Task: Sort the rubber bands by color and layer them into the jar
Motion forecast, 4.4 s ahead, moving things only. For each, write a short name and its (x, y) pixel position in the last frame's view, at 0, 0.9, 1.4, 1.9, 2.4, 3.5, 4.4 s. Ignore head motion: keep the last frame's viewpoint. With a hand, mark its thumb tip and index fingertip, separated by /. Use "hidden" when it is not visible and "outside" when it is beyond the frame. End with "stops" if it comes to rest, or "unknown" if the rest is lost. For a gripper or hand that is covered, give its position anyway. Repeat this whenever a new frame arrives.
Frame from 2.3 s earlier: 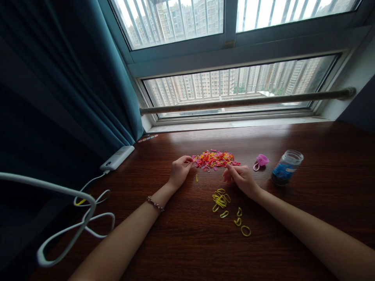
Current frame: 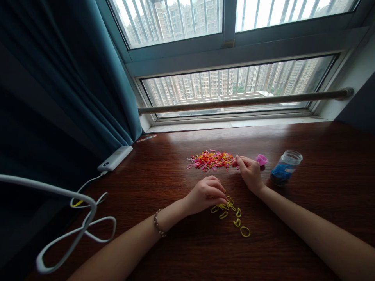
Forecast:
yellow rubber band: hidden hidden hidden (197, 162) (224, 191) hidden hidden
left hand: (227, 203)/(228, 203) (197, 165)/(199, 159) (191, 161)/(193, 156) (197, 165)/(198, 164) (217, 196)/(226, 196) (201, 169)/(204, 160) (194, 161)/(197, 158)
right hand: (237, 158)/(232, 166) (231, 164)/(228, 173) (237, 159)/(230, 163) (232, 163)/(227, 159) (233, 164)/(226, 161) (231, 169)/(226, 170) (231, 164)/(227, 160)

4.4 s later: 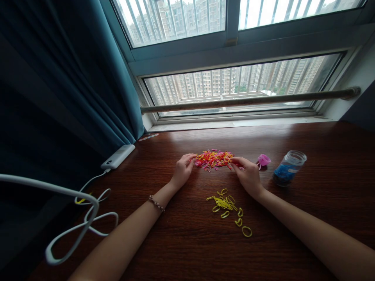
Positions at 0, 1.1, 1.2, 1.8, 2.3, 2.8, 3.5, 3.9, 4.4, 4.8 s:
yellow rubber band: hidden hidden hidden hidden hidden (230, 159) (218, 180) hidden hidden hidden
left hand: (196, 160)/(198, 157) (221, 195)/(224, 195) (226, 205)/(228, 204) (200, 163)/(202, 159) (202, 167)/(204, 159) (192, 160)/(194, 159) (193, 158)/(194, 158) (220, 190)/(222, 190) (214, 177)/(217, 168) (212, 176)/(215, 168)
right hand: (233, 163)/(229, 160) (235, 158)/(236, 176) (237, 157)/(234, 170) (220, 175)/(216, 163) (233, 160)/(227, 157) (232, 163)/(229, 160) (221, 178)/(220, 181) (229, 163)/(225, 162) (231, 162)/(226, 160) (233, 162)/(228, 161)

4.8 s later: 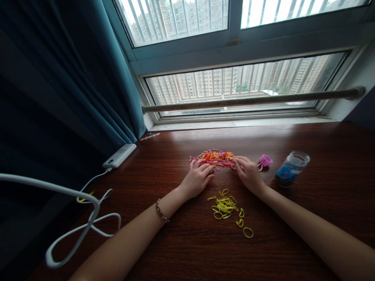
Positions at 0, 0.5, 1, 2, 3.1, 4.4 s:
left hand: (213, 176)/(216, 168) (214, 178)/(219, 168) (206, 167)/(209, 164) (203, 165)/(204, 165) (220, 190)/(223, 191) (201, 165)/(201, 164)
right hand: (235, 162)/(230, 161) (234, 162)/(230, 162) (236, 161)/(232, 161) (235, 162)/(232, 162) (236, 166)/(237, 165) (233, 164)/(231, 162)

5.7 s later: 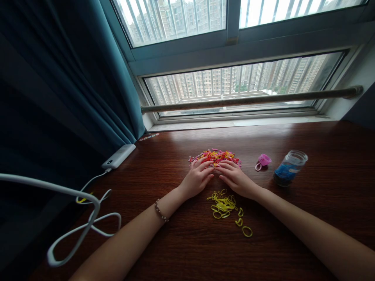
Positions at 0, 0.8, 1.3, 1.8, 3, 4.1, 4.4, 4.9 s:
yellow rubber band: hidden (210, 168) (227, 196) hidden hidden hidden hidden hidden
left hand: (212, 176)/(217, 170) (207, 172)/(209, 173) (221, 198)/(229, 201) (201, 166)/(206, 162) (195, 162)/(200, 157) (192, 160)/(193, 161) (191, 161)/(192, 159) (196, 164)/(199, 164)
right hand: (221, 177)/(213, 169) (226, 169)/(219, 162) (235, 162)/(231, 155) (233, 164)/(228, 159) (241, 160)/(234, 157) (237, 159)/(234, 157) stops

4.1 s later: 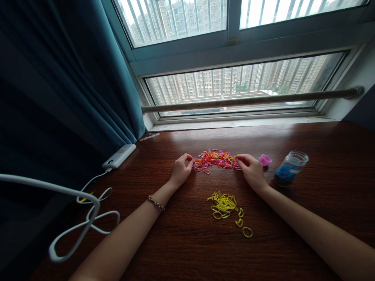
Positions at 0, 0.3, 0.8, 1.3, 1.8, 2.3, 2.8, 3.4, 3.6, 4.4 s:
yellow rubber band: (236, 157) (234, 157) (234, 156) (225, 169) hidden hidden hidden hidden hidden hidden
yellow rubber band: hidden hidden hidden hidden hidden hidden hidden hidden (198, 160) (208, 169)
left hand: (193, 160)/(193, 161) (191, 161)/(193, 159) (197, 165)/(200, 165) (194, 161)/(194, 160) (193, 160)/(195, 157) (227, 202)/(231, 199) (197, 163)/(201, 159) (197, 164)/(199, 162) (197, 164)/(199, 163) (207, 170)/(208, 170)
right hand: (237, 159)/(235, 158) (237, 160)/(235, 158) (237, 160)/(235, 157) (232, 170)/(226, 170) (228, 172)/(223, 173) (233, 163)/(230, 157) (239, 160)/(234, 156) (236, 158)/(239, 159) (238, 158)/(238, 156) (239, 157)/(238, 155)

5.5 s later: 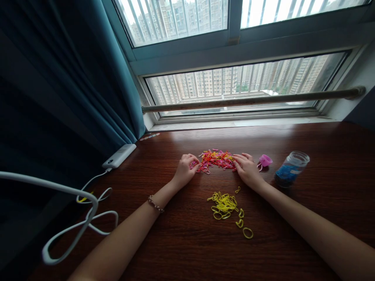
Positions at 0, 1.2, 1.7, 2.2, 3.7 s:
left hand: (200, 164)/(200, 165) (200, 158)/(204, 157) (200, 162)/(207, 159) (196, 159)/(198, 157) (195, 154)/(194, 154)
right hand: (235, 161)/(231, 158) (229, 166)/(226, 168) (234, 162)/(229, 163) (236, 160)/(230, 162) (237, 158)/(236, 159)

